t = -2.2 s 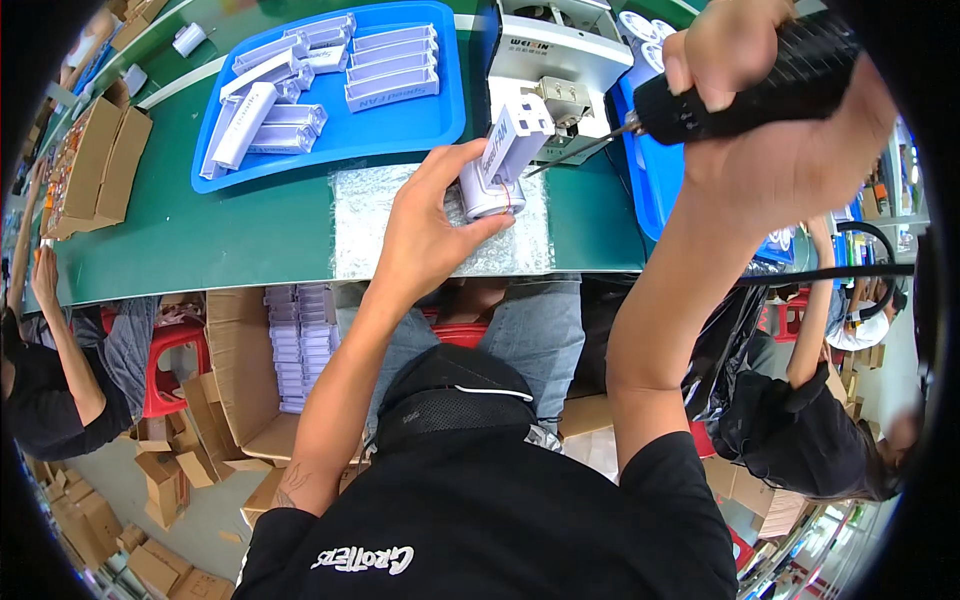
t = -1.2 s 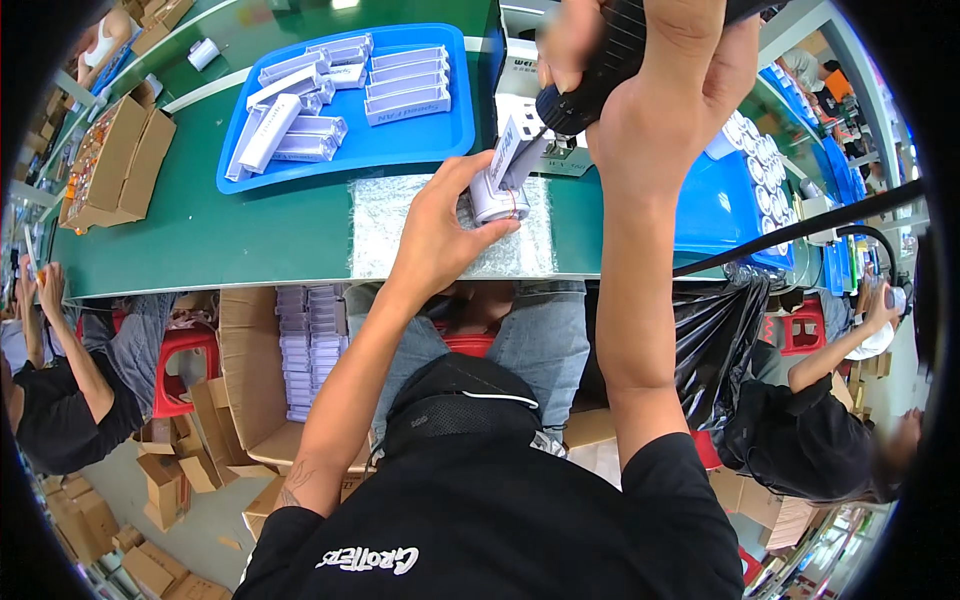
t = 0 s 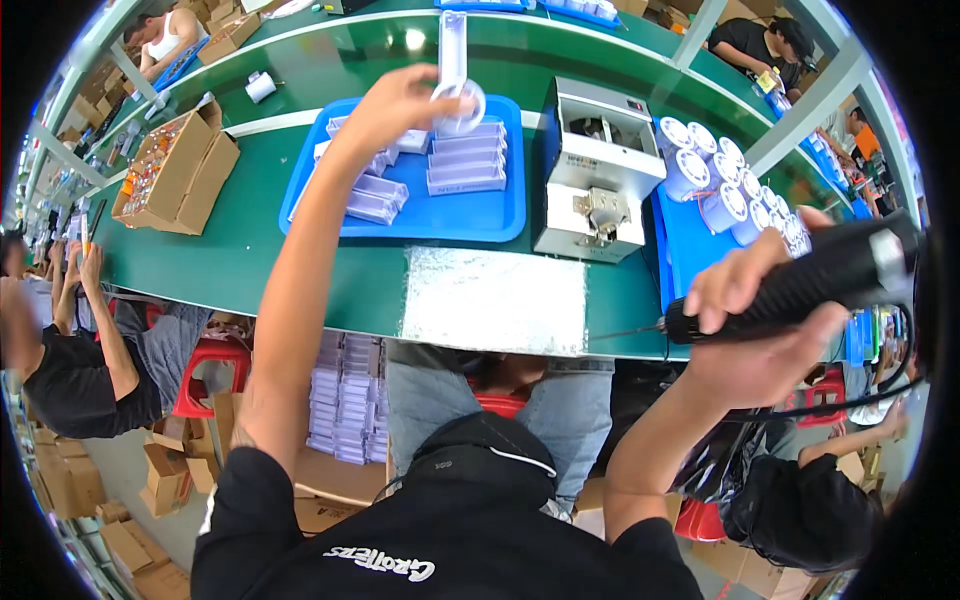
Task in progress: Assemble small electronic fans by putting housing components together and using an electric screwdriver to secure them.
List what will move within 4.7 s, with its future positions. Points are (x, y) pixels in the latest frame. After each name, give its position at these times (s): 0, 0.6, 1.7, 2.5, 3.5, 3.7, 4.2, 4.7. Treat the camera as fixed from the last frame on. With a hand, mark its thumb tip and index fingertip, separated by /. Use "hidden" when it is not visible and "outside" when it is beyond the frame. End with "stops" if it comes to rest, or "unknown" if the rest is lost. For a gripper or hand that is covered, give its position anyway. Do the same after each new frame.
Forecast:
black electric screwdriver: (795, 282) (744, 149) stops
white fan handle shell: (466, 180) (480, 169) (480, 233) (484, 228) (550, 267) (557, 275) (590, 314) (581, 297)
round white fan head: (723, 207) (723, 207) (715, 244) (540, 319) (547, 313) (542, 329) (537, 309) (534, 309)
left hand: (467, 105)/(451, 87) (474, 190)/(469, 173) (463, 230)/(468, 206) (463, 186)/(488, 173) (556, 273)/(561, 238) (554, 338)/(548, 243) (551, 341)/(563, 277) (546, 340)/(554, 280)
right hand: (847, 322)/(796, 193) (826, 313)/(811, 335) (769, 231)/(764, 232) (536, 272)/(563, 233) (537, 282)/(557, 244) (548, 279)/(558, 254) (572, 310)/(582, 285) (573, 300)/(572, 274)

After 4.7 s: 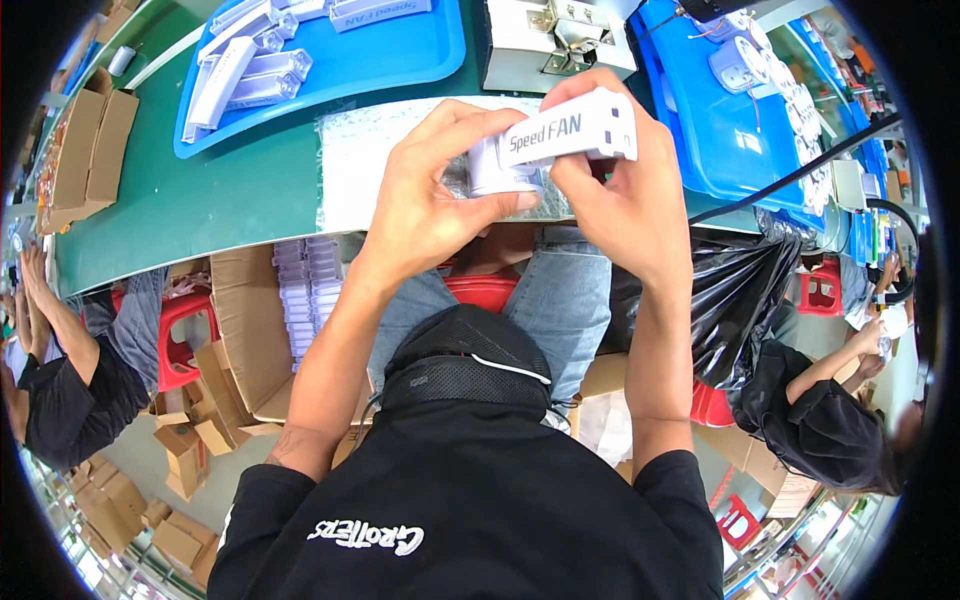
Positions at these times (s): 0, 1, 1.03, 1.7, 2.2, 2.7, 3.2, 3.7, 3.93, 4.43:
black electric screwdriver: (717, 6) (783, 36) (775, 34) outside (782, 23) (739, 2) outside outside (774, 11) outside
white fan handle shell: (567, 132) (519, 72) (527, 73) (529, 75) (539, 74) (546, 74) (515, 69) (539, 71) (528, 68) (531, 68)
round white fan head: (499, 165) (539, 138) (535, 133) (517, 131) (511, 132) (508, 127) (511, 128) (518, 126) (501, 128) (504, 126)
left hand: (523, 206)/(523, 124) (530, 173)/(506, 90) (526, 172)/(504, 90) (518, 172)/(496, 90) (527, 171)/(506, 89) (528, 166)/(504, 82) (514, 168)/(489, 88) (533, 168)/(508, 87) stops

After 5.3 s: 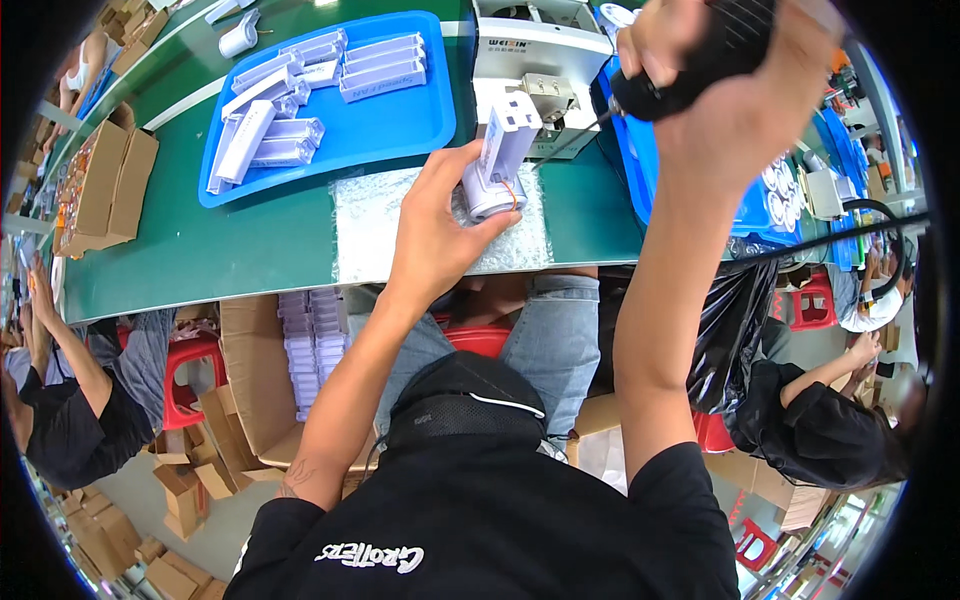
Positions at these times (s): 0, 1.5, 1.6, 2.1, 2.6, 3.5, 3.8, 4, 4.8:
black electric screwdriver: (705, 52) (701, 87) (698, 30) stops
white fan handle shell: (509, 136) outside outside stops
round white fan head: (494, 190) outside outside stops
white fan handle shell: (382, 82) (382, 82) (382, 82) (393, 96) (373, 98) (465, 95) (527, 154) (539, 165) (535, 210)
round white fan head: hidden hidden hidden (694, 103) (800, 259) (504, 207) (485, 207) (488, 215) (479, 209)
left hand: (519, 219)/(495, 148) outside outside (391, 101)/(383, 107) (387, 116)/(380, 103) (490, 126)/(466, 94) (509, 215)/(505, 157) (497, 243)/(491, 180) (513, 249)/(500, 171)

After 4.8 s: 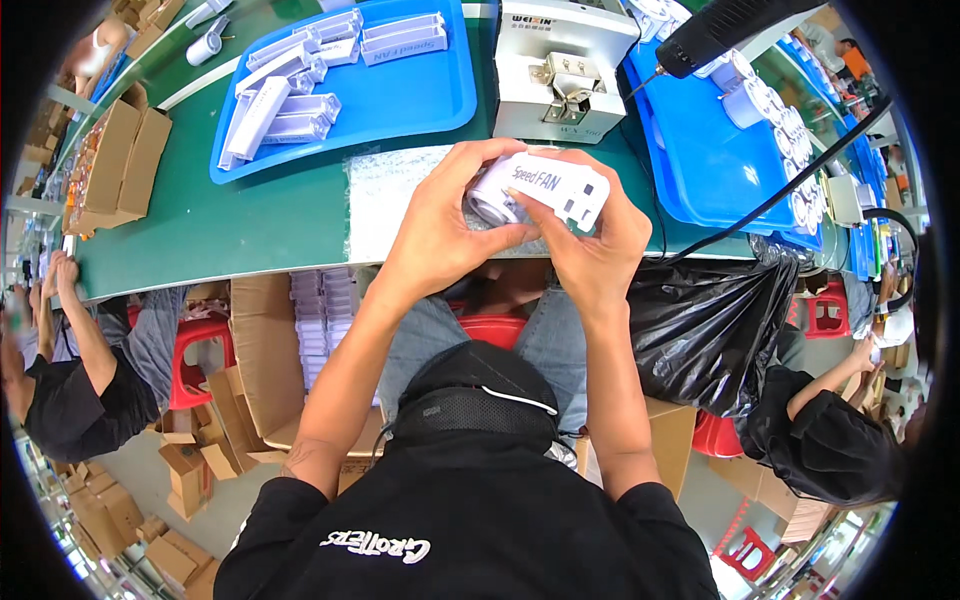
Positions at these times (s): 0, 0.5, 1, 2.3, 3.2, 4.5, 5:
black electric screwdriver: (727, 26) (727, 26) (727, 26) (727, 26) (727, 26) (782, 49) (652, 2)
white fan handle shell: (555, 186) (570, 190) (561, 192) (548, 157) (575, 152) (519, 120) (520, 122)
round white fan head: (495, 190) (497, 190) (494, 189) (491, 182) (514, 195) (506, 173) (502, 177)
left hand: (529, 233)/(517, 152) (531, 233)/(520, 153) (531, 233)/(515, 152) (524, 223)/(519, 156) (524, 223)/(530, 146) (518, 208)/(500, 132) (516, 208)/(497, 131)
right hand: (527, 197)/(552, 156) (527, 200)/(560, 163) (528, 201)/(557, 161) (523, 186)/(544, 150) (559, 218)/(556, 207) unknown

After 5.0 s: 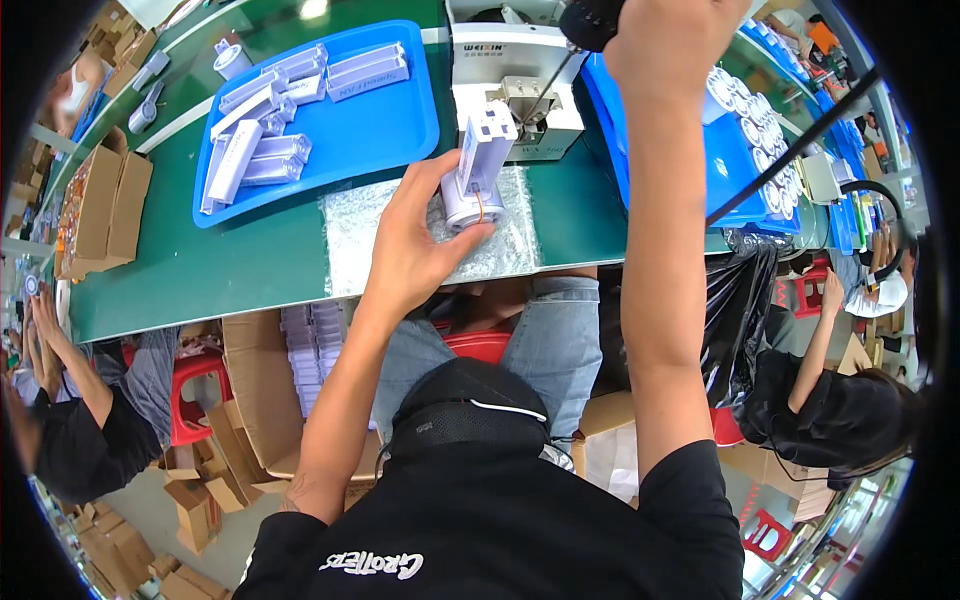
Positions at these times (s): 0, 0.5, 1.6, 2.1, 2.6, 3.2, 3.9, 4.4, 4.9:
black electric screwdriver: (597, 18) (656, 54) outside (671, 52) (639, 47) (730, 49) (623, 5) (711, 75) (619, 51)

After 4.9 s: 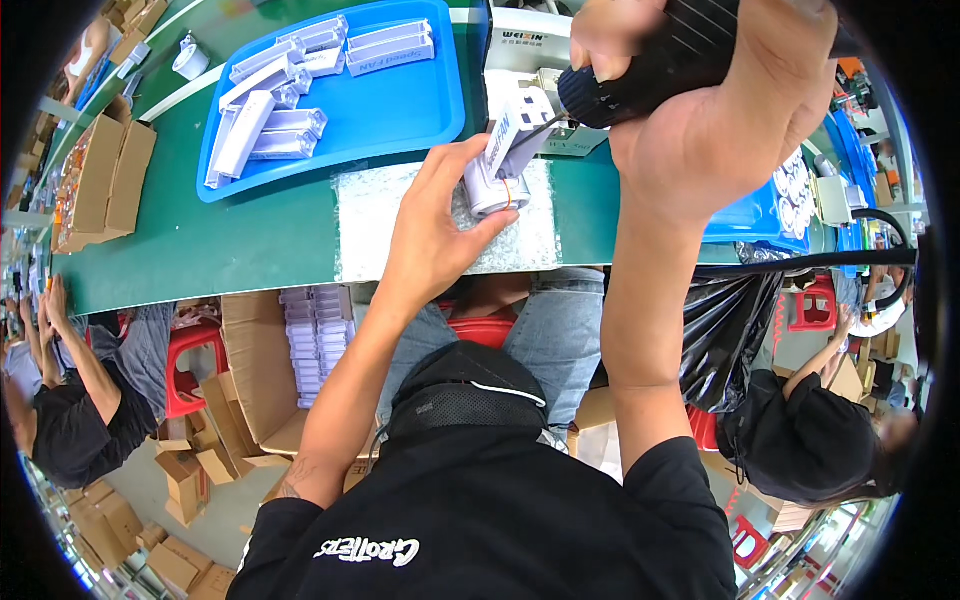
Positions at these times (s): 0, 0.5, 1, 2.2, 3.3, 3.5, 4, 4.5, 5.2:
black electric screwdriver: (675, 63) (645, 58) (799, 180) (768, 51) stops
white fan handle shell: (518, 133) (527, 132) (377, 95) outside outside outside hidden hidden hidden
round white fan head: (497, 187) (502, 185) (436, 173) outside outside outside hidden hidden hidden
white fan handle shell: (391, 55) (391, 55) (391, 55) (395, 56) (325, 110) (383, 127) (398, 131) (405, 136) (512, 161)
round white fan head: hidden hidden hidden (750, 113) (854, 322) (550, 234) (474, 270) (476, 263) (477, 210)
left hand: (509, 216)/(488, 142) (514, 218)/(496, 141) (467, 205)/(415, 128) (392, 68)/(402, 46) (313, 123)/(318, 80) (361, 135)/(411, 107) (391, 123)/(418, 112) (411, 136)/(421, 118) (499, 209)/(486, 141)

